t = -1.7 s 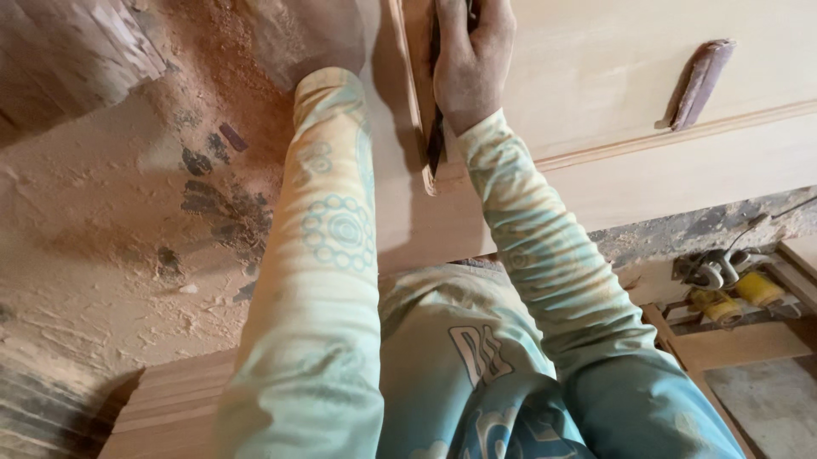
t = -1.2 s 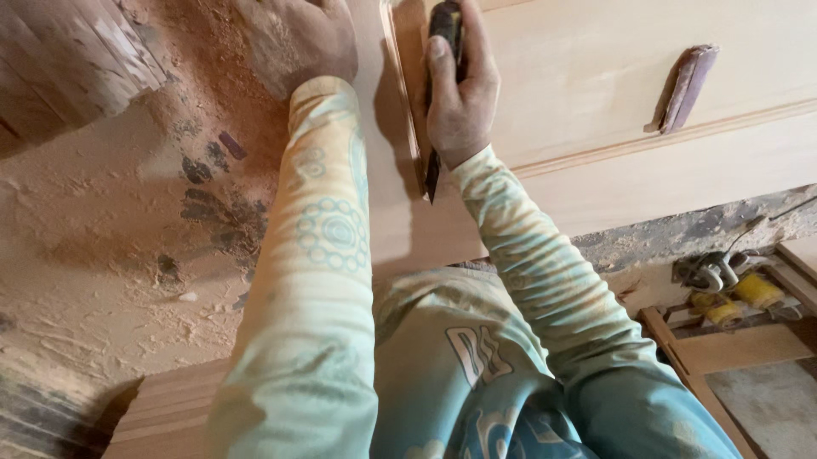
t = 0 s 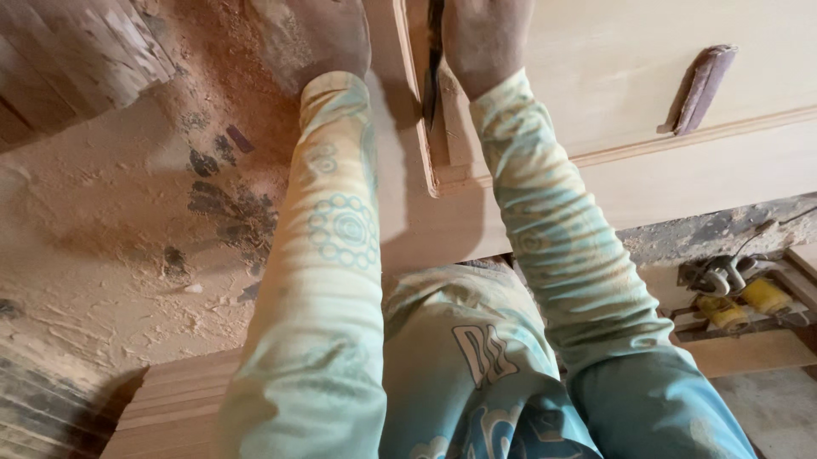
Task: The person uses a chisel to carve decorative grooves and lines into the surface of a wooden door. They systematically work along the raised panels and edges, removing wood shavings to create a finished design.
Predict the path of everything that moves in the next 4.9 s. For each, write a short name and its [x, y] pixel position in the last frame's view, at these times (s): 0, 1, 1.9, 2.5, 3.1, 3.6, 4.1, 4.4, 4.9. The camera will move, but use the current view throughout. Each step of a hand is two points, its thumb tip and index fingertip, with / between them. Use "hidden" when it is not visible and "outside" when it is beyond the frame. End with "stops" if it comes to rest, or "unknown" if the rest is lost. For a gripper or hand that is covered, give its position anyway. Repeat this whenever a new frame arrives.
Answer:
wide chisel with black and yellow handle: hidden [430, 58] [441, 82] [561, 144] [568, 165] [565, 166] [528, 171] [530, 175] [679, 62]

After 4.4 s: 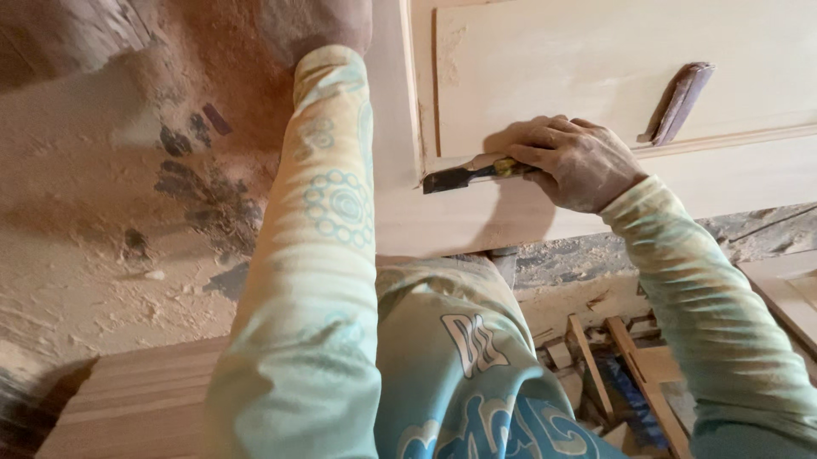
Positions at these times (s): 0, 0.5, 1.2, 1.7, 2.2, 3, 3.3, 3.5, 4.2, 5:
wide chisel with black and yellow handle: [507, 167] [635, 78] [655, 51] stops
folded purple sandpaper: [680, 103] [680, 103] [664, 82] [462, 170] [440, 189] [431, 94] [433, 85] [447, 110] outside [457, 98]
right hand: [528, 176]/[516, 150] [610, 117]/[624, 87] [655, 91]/[662, 88] [462, 183]/[449, 158] [460, 199]/[447, 176] [423, 126]/[427, 79] [417, 110]/[416, 76] [422, 103]/[418, 62] [403, 65]/[406, 15] [441, 96]/[448, 94]

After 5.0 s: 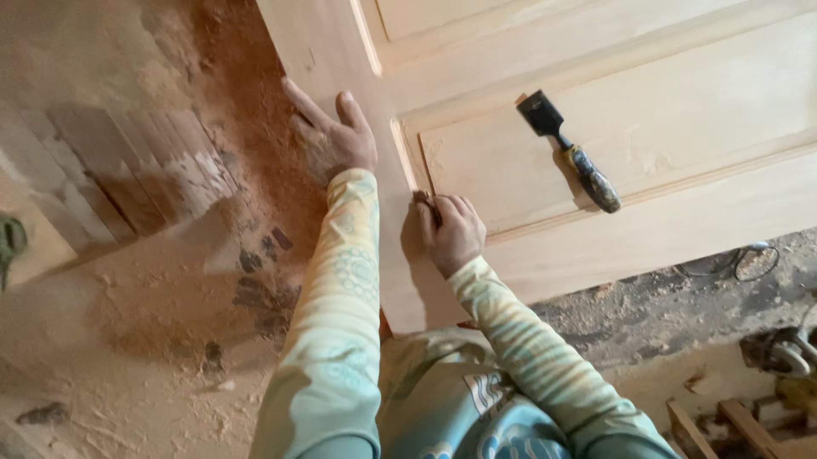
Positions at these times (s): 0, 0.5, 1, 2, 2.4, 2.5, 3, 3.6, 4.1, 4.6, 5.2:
folded purple sandpaper: [428, 207] [419, 180] [429, 211] [436, 226] [436, 223] [429, 209] [423, 196] [418, 145] [420, 170] [413, 163] [496, 224]
left hand: [340, 96]/[277, 83] [346, 97]/[283, 83] [350, 101]/[287, 87] [352, 106]/[291, 92] [352, 105]/[292, 93] [352, 105]/[291, 93] [351, 101]/[288, 87] [353, 92]/[289, 77] [348, 80]/[282, 65] [330, 69]/[259, 47] [340, 88]/[269, 76]
right hand: [426, 205]/[432, 203] [422, 182]/[430, 194] [419, 189]/[427, 198] [438, 220]/[441, 226] [435, 217]/[440, 221] [428, 196]/[432, 200] [422, 185]/[428, 190] [419, 155]/[424, 159] [422, 172]/[425, 174] [408, 159]/[412, 166] [496, 224]/[494, 222]

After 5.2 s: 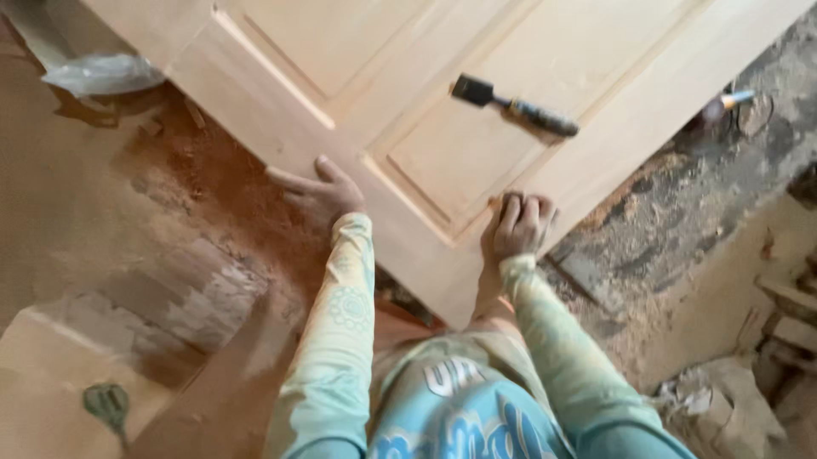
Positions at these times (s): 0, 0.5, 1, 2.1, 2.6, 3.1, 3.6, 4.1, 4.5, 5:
wide chisel with black and yellow handle: [513, 107] [513, 107] [538, 118] outside stops
folded purple sandpaper: [509, 203] [525, 190] [531, 207] [480, 231] [538, 175] [482, 195] [490, 191] [508, 173] [501, 179] [502, 176]
left hand: [316, 162]/[262, 177] [408, 177]/[386, 142] [556, 122]/[542, 95] [463, 33]/[480, 5] [499, 62]/[521, 7] [505, 59]/[526, 7] stops
right hand: [507, 203]/[508, 203] [527, 190]/[534, 192] [533, 200]/[540, 202] [485, 229]/[483, 236] [525, 182]/[526, 187] [484, 194]/[495, 192] [489, 193]/[495, 189] [496, 186]/[503, 180] [492, 186]/[499, 184] [507, 170]/[511, 169]

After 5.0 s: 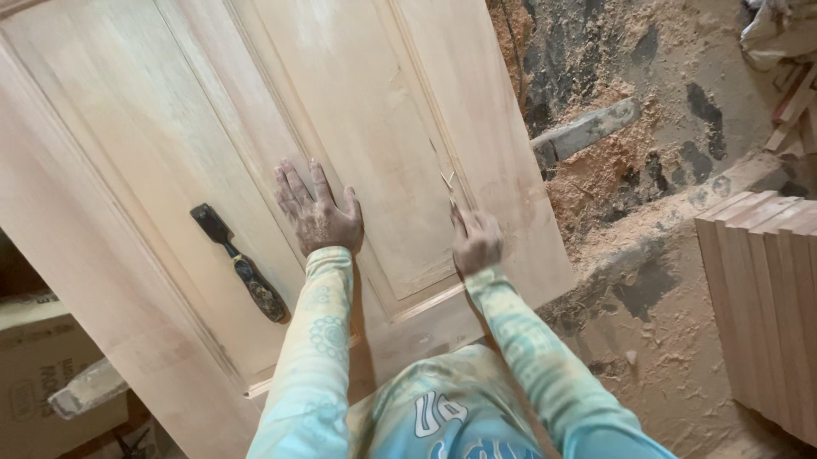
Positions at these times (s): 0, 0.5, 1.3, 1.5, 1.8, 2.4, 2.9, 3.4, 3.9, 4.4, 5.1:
folded purple sandpaper: [456, 214] [453, 210] [448, 193] [424, 134] [440, 168] [420, 108] [391, 27] outside [398, 29] [419, 111] [449, 167]
right hand: [452, 207]/[453, 202] [449, 198]/[451, 190] [449, 192]/[447, 181] [432, 151]/[430, 146] [441, 160]/[437, 154] [425, 115]/[424, 111] [397, 42]/[399, 38] outside [407, 47]/[405, 28] [428, 129]/[426, 118] [452, 166]/[451, 161]

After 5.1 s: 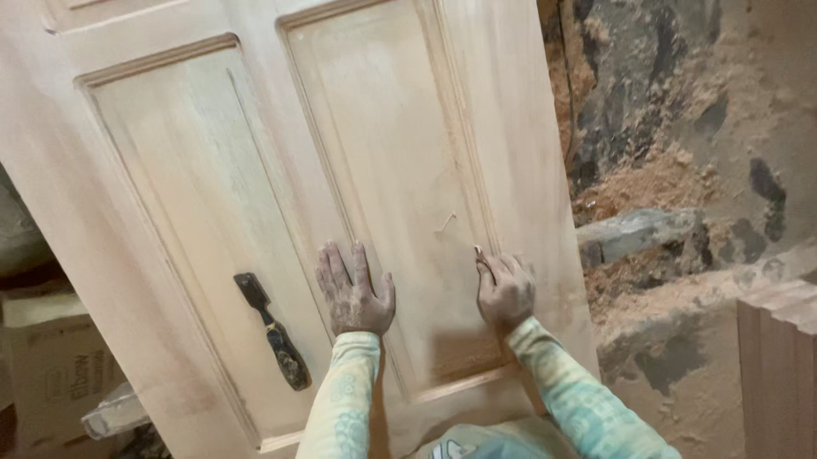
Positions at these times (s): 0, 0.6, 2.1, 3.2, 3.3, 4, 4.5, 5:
folded purple sandpaper: [481, 263] [509, 237] [504, 237] [509, 236] stops
left hand: [387, 280]/[357, 245] [422, 244]/[430, 217] [435, 248]/[456, 232] [425, 203]/[438, 196] [425, 229]/[441, 222] [450, 262]/[469, 249] stops
right hand: [484, 263]/[484, 257] [508, 241]/[522, 236] [504, 242]/[518, 237] [508, 241]/[523, 235] stops

